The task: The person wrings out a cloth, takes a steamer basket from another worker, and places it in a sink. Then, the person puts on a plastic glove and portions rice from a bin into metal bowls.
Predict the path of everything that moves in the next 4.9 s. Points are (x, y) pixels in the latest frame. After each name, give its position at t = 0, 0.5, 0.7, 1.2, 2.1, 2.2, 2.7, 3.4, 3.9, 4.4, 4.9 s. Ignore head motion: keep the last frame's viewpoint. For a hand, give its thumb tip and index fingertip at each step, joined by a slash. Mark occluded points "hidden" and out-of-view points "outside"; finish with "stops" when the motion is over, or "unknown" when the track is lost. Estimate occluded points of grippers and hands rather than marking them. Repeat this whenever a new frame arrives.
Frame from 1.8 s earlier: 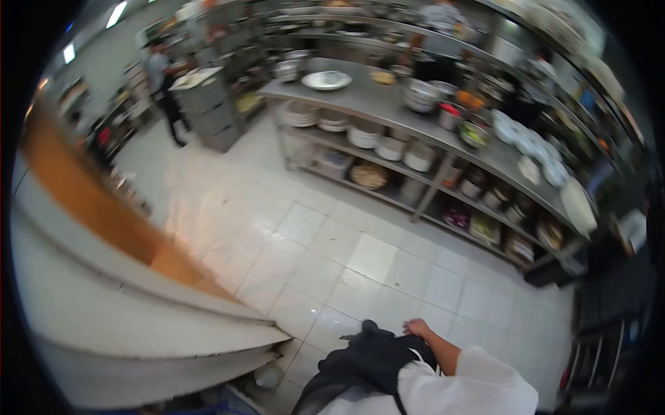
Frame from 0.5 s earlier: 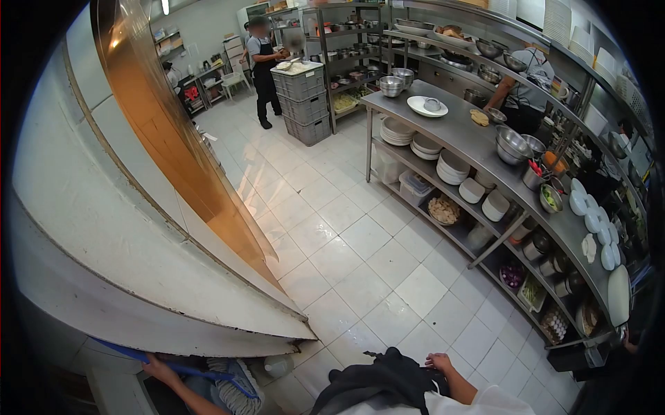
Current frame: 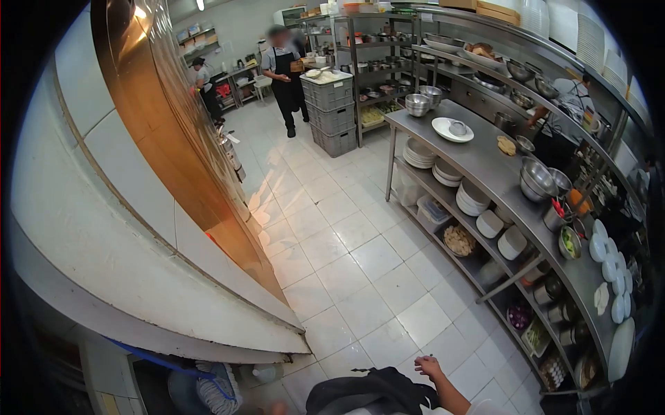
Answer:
bamboo steamer baskets: (297, 66) (297, 66) (297, 66) (297, 66) (297, 66) (297, 66) (273, 98) (267, 125) (233, 129) (196, 167) (152, 163)
clear plastic strip curtain: (187, 156) (187, 156) (187, 156) (187, 156) (187, 156) (187, 156) (187, 156) (187, 156) (177, 170) (150, 246) hidden
left hand: (269, 388)/(262, 390) (311, 344)/(311, 348) (313, 286)/(310, 290) (309, 225)/(310, 229) (273, 235)/(274, 239) (264, 222)/(265, 225) (243, 129)/(244, 131) (262, 111)/(253, 110) (183, 139)/(174, 143) (135, 164)/(126, 169) (117, 197)/(112, 200)
right hand: (418, 356)/(417, 359) (372, 268)/(367, 273) (351, 224)/(345, 229) (358, 154)/(350, 156) (283, 101)/(274, 111) (283, 101)/(272, 108) (293, 104)/(283, 106) (278, 115)/(270, 118) (241, 131)/(234, 137) (197, 156)/(192, 164) (161, 164)/(156, 171)

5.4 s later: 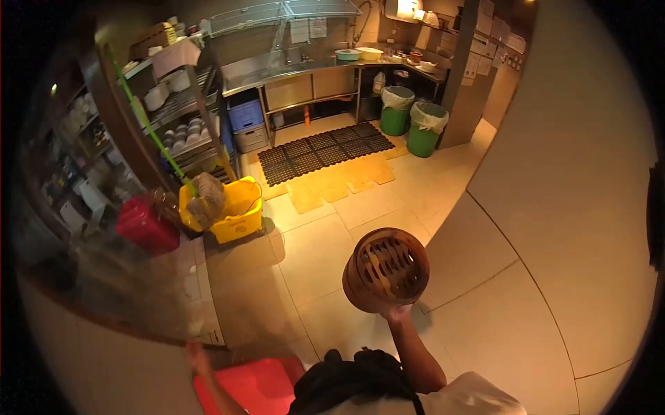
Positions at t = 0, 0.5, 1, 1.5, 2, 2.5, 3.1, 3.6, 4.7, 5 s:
bamboo steamer baskets: (388, 270) (371, 155) (333, 97) (339, 80) (348, 64) (338, 58) (346, 54) (365, 55) (364, 53) (360, 49)
left hand: (197, 340)/(193, 335) (277, 259)/(274, 261) (248, 206)/(249, 210) (265, 130)/(266, 132) (296, 123)/(296, 126) (319, 61)/(320, 63) (338, 53)/(341, 55) (354, 53)/(355, 56) (330, 61)/(326, 62) (327, 62)/(322, 63)
right hand: (418, 269)/(393, 256) (394, 172)/(382, 162) (348, 106)/(340, 102) (349, 87)/(344, 84) (355, 69)/(350, 68) (344, 59)/(340, 60) (356, 54)/(351, 56) (377, 57)/(375, 60) (367, 55)/(368, 53) (360, 51)/(360, 49)

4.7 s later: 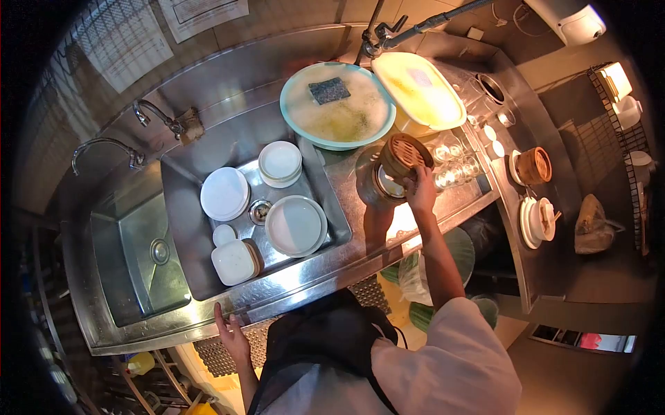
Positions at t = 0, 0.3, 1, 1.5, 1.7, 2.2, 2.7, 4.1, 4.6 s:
bamboo steamer baskets: (403, 159) (391, 166) hidden hidden hidden hidden hidden hidden hidden
left hand: (233, 314)/(218, 302) (224, 324)/(206, 314) outside outside outside outside unknown
right hand: (411, 176)/(418, 162) (388, 179)/(392, 164) (173, 270)/(169, 263) (94, 311)/(89, 302) (117, 376)/(117, 374) outside outside unknown

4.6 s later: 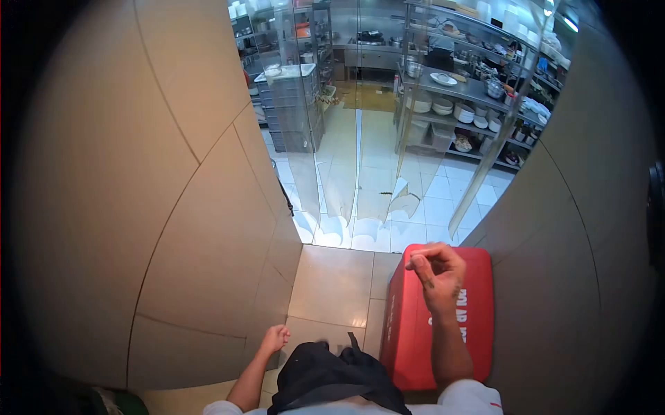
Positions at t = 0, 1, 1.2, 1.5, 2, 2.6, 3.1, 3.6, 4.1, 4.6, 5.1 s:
clear plastic strip curtain: (379, 135) (353, 87) (378, 73) (391, 78) hidden hidden hidden hidden hidden hidden hidden
left hand: (291, 329)/(293, 336) (343, 93)/(344, 93) (306, 82)/(307, 84) (282, 83)/(281, 84) (271, 69)/(272, 70) (268, 73)/(269, 75) (265, 79)/(265, 82) (263, 73)/(263, 74) (268, 64)/(269, 65) (290, 65)/(290, 62) (298, 67)/(297, 67)
right hand: (415, 262)/(416, 265) (332, 64)/(333, 58) (370, 41)/(373, 36) (387, 42)/(391, 36) (404, 163)/(405, 168) (351, 132)/(352, 137) (314, 82)/(314, 85) (307, 70)/(308, 72) (291, 70)/(296, 68) (300, 69)/(301, 69) (297, 68)/(298, 69)

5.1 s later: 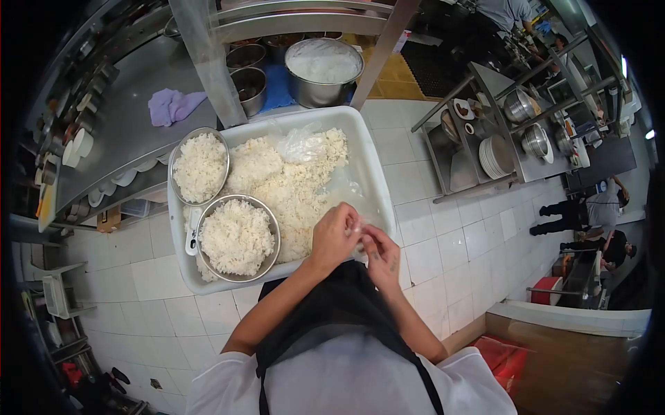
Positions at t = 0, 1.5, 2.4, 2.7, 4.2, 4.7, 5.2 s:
clear plastic glove: (351, 207) (358, 202) (336, 213) (337, 229) (312, 219) stops
left hand: (358, 217)/(353, 214) (374, 257)/(368, 254) (172, 253)/(169, 248) (179, 260)/(173, 255) (186, 258)/(176, 253) unknown
right hand: (368, 236)/(364, 230) (389, 168)/(353, 154) (309, 220)/(314, 190) (310, 245)/(309, 207) (294, 227)/(289, 203) unknown

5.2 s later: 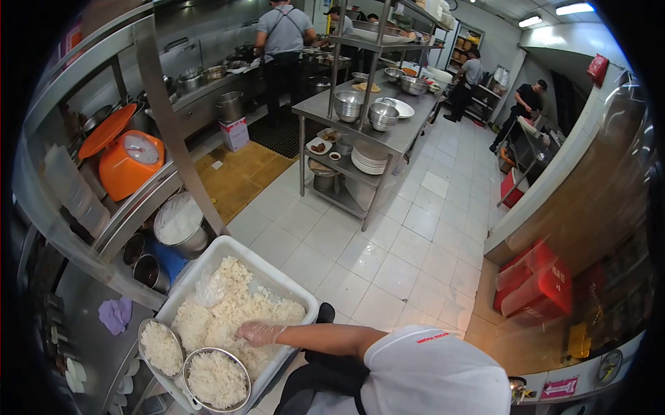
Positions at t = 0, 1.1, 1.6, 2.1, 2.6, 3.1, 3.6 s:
clear plastic glove: (260, 333) (266, 323) stops
right hand: (247, 341)/(237, 335) (253, 329)/(245, 326) (253, 329)/(247, 330) (255, 332)/(243, 331) (256, 327)/(249, 327) (249, 330)/(247, 329) (251, 329)/(241, 325)

